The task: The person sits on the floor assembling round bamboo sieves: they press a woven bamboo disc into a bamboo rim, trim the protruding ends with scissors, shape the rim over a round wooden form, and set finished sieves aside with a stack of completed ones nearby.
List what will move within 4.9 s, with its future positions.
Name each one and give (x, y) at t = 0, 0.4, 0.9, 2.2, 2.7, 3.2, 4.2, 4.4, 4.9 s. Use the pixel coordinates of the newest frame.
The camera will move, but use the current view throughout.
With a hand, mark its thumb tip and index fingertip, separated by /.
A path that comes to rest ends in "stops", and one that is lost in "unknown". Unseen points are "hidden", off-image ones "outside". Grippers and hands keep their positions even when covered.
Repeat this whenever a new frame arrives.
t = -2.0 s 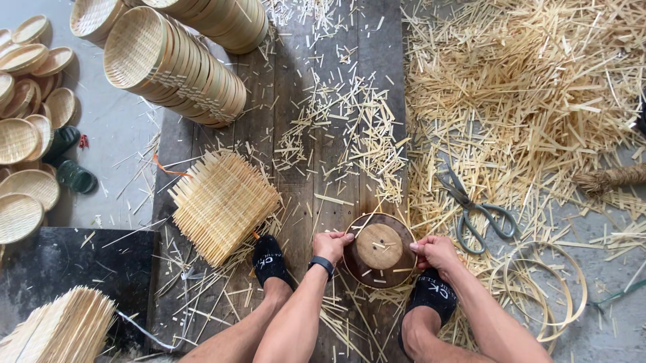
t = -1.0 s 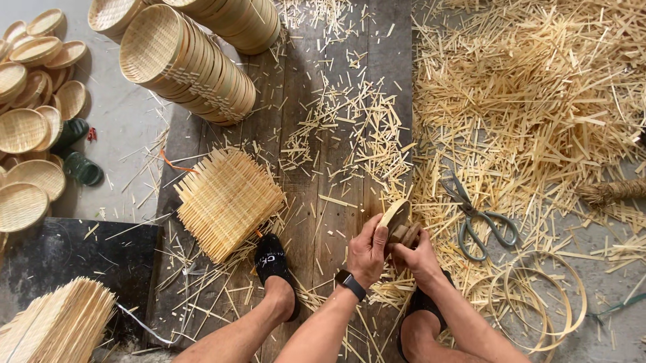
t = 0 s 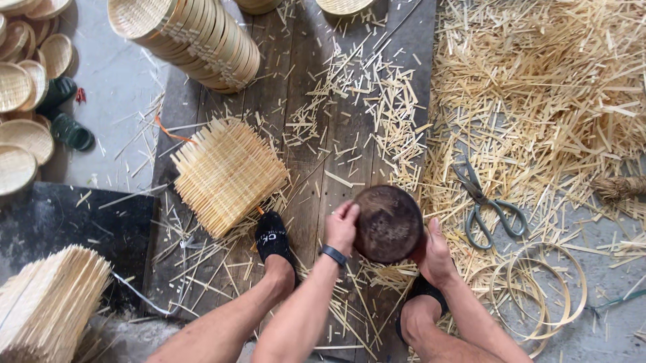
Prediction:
round dark wooden form: (387, 224) (366, 230) stops
square woven bamboo mat: (228, 173) (225, 165) (329, 176) (366, 219) stops
bamboo rim hoop: (546, 284) (546, 284) (546, 284) (540, 291) (485, 283) (454, 296) (392, 227) (372, 211) (368, 214)
left hand: (361, 207)/(360, 202) (249, 202)/(231, 186) (326, 224)/(343, 207) (289, 206)/(267, 193) (423, 210)/(434, 224) (416, 224)/(393, 238) (341, 176)/(344, 194) (331, 189)/(329, 185) (333, 209)/(329, 203)
right hand: (424, 226)/(400, 223) (409, 242)/(404, 244) (422, 223)/(409, 221) (508, 269)/(513, 254) (499, 233)/(501, 226) (469, 216)/(498, 252) (447, 215)/(439, 218) (416, 208)/(420, 201) (406, 207)/(412, 199)

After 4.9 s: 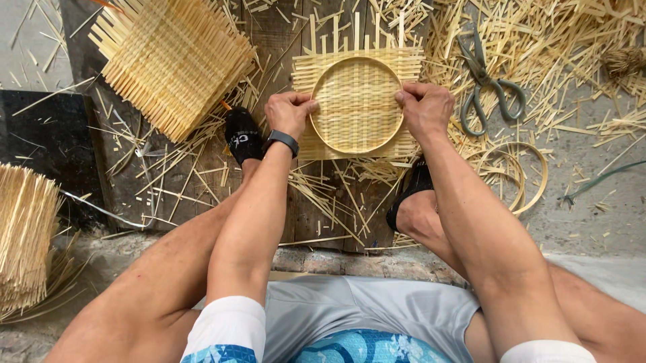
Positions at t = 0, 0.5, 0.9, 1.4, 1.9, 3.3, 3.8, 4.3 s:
round dark wooden form: hidden hidden hidden hidden hidden (383, 119) (356, 106) (366, 111)
square woven bamboo mat: (356, 103) (356, 103) (356, 103) (358, 78) (359, 77) (384, 77) (360, 101) (367, 98)
bamboo rim hoop: (357, 105) (362, 101) (361, 106) (360, 109) (360, 109) (385, 77) (356, 106) (365, 113)
large metal scissors: (485, 83) (485, 83) (485, 83) (485, 83) (485, 83) (485, 83) (471, 85) (469, 108)
left hand: (315, 103)/(310, 95) (318, 100)/(313, 94) (318, 106)/(311, 101) (412, 125)/(429, 109) (394, 103)/(411, 88) (377, 94)/(371, 63) (370, 120)/(343, 88) (383, 142)/(390, 88)
right hand: (400, 95)/(407, 85) (402, 91)/(409, 82) (399, 97)/(406, 87) (350, 151)/(345, 118) (346, 149)/(340, 121) (579, 92)/(587, 96) (462, 122)/(490, 100) (455, 145)/(468, 133)

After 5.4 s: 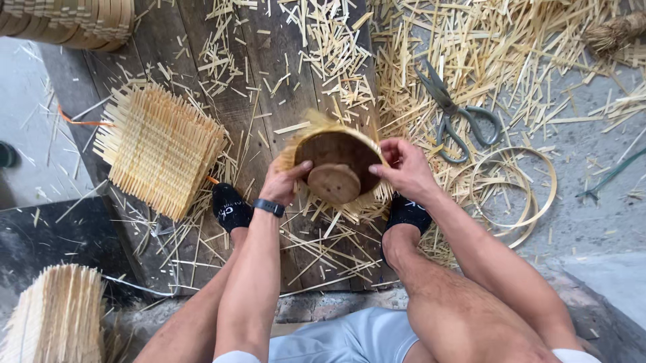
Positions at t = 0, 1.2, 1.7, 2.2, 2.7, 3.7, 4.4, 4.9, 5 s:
round dark wooden form: (337, 169) (337, 155) hidden hidden hidden hidden hidden hidden hidden
square woven bamboo mat: (333, 161) (327, 133) (326, 156) (312, 142) stops
bamboo rim hoop: (338, 161) (314, 129) (319, 148) (335, 132) (366, 170) (376, 182) (378, 187) stops
left hand: (309, 164)/(305, 144) (301, 157)/(290, 145) (355, 219)/(343, 180) (316, 103)/(301, 80) (347, 177)/(351, 167) (367, 192)/(365, 192) (368, 189)/(373, 188) (371, 194)/(375, 190) (371, 194)/(377, 191)
right hand: (371, 169)/(378, 149) (350, 172)/(355, 134) (387, 150)/(384, 145) (365, 104)/(371, 96) (380, 177)/(374, 159) (383, 203)/(378, 180) (388, 196)/(384, 178) (384, 202)/(383, 185) (386, 202)/(384, 189)

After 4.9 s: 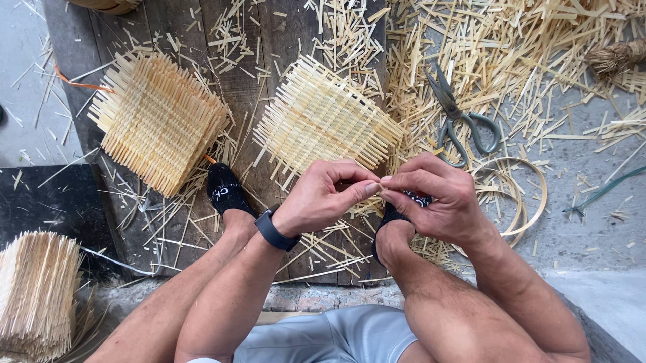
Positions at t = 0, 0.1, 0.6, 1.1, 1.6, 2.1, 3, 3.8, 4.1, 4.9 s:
bamboo rim hoop: (380, 185) (381, 185) (382, 184) (383, 190) (379, 192) (379, 197) (380, 197) (378, 191) (379, 196) (426, 209)
left hand: (373, 189)/(377, 186) (373, 189)/(378, 187) (367, 190)/(367, 190) (372, 191)/(375, 189) (372, 197)/(374, 186) (373, 200)/(376, 186) (373, 201)/(376, 187) (369, 199)/(370, 185) (370, 198)/(371, 185) (364, 186)/(357, 157)
right hand: (386, 197)/(387, 180) (387, 198)/(388, 184) (394, 197)/(392, 179) (396, 195)/(393, 178) (394, 197)/(385, 183) (389, 201)/(382, 187) (388, 205)/(383, 188) (386, 199)/(389, 184) (388, 202)/(389, 185) (442, 200)/(446, 194)

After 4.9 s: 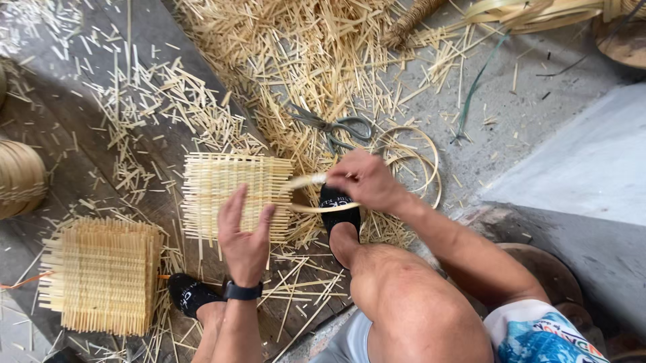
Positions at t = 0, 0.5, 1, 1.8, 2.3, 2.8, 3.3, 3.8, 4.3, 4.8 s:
square woven bamboo mat: (237, 199) (237, 199) (237, 199) (237, 199) (237, 199) (237, 199) (237, 199) (251, 185) (247, 184) (235, 182)
bamboo rim hoop: (406, 161) (406, 161) (406, 161) (348, 155) (343, 187) (335, 181) (224, 144) (270, 181) (282, 175) (279, 170)
left hand: (269, 206)/(250, 189) (235, 221)/(219, 208) (239, 231)/(227, 218) (338, 183)/(334, 167) (309, 194)/(307, 179) (149, 133)/(218, 179) (105, 198)/(140, 191) (215, 181)/(203, 179) (231, 204)/(226, 203) (230, 198)/(214, 195)
right hand: (331, 180)/(331, 174) (422, 3)/(417, 23) (415, 172)/(439, 156) (359, 157)/(365, 130) (330, 173)/(323, 161) (231, 165)/(236, 163) (243, 134)/(238, 130) (291, 177)/(305, 165) (281, 151)/(288, 141) (282, 150)/(288, 140)

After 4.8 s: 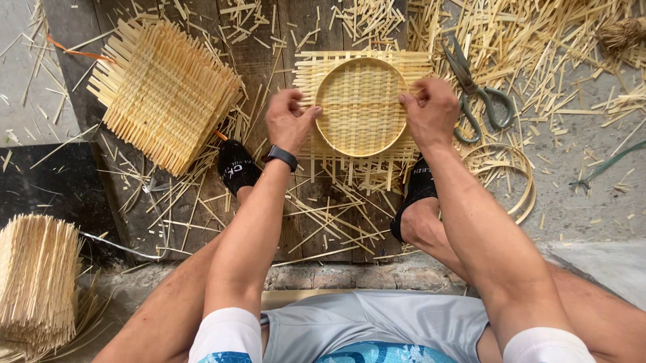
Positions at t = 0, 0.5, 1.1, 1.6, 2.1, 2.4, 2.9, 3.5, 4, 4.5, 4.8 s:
square woven bamboo mat: (361, 108) (361, 108) (361, 108) (361, 108) (361, 108) (361, 108) (361, 108) (361, 108) (369, 96) (364, 109) (365, 115)
bamboo rim hoop: (361, 107) (360, 109) (359, 107) (353, 96) (358, 97) (357, 93) (357, 96) (362, 97) (367, 110) (367, 126) (363, 133)
left hand: (314, 110)/(300, 97) (315, 104)/(309, 110) (313, 112)/(309, 101) (310, 105)/(296, 90) (315, 104)/(307, 99) (312, 103)/(296, 89) (315, 107)/(310, 97) (319, 103)/(314, 100) (361, 69)/(361, 55) (365, 70)/(367, 67) (363, 73)/(360, 72)
right hand: (402, 96)/(415, 89) (401, 87)/(411, 72) (403, 97)/(406, 96) (398, 90)/(405, 89) (400, 88)/(411, 106) (398, 85)/(414, 83) (403, 84)/(402, 78) (406, 86)/(411, 84) (345, 152)/(343, 106) (367, 90)/(383, 62) (381, 74)/(383, 91)

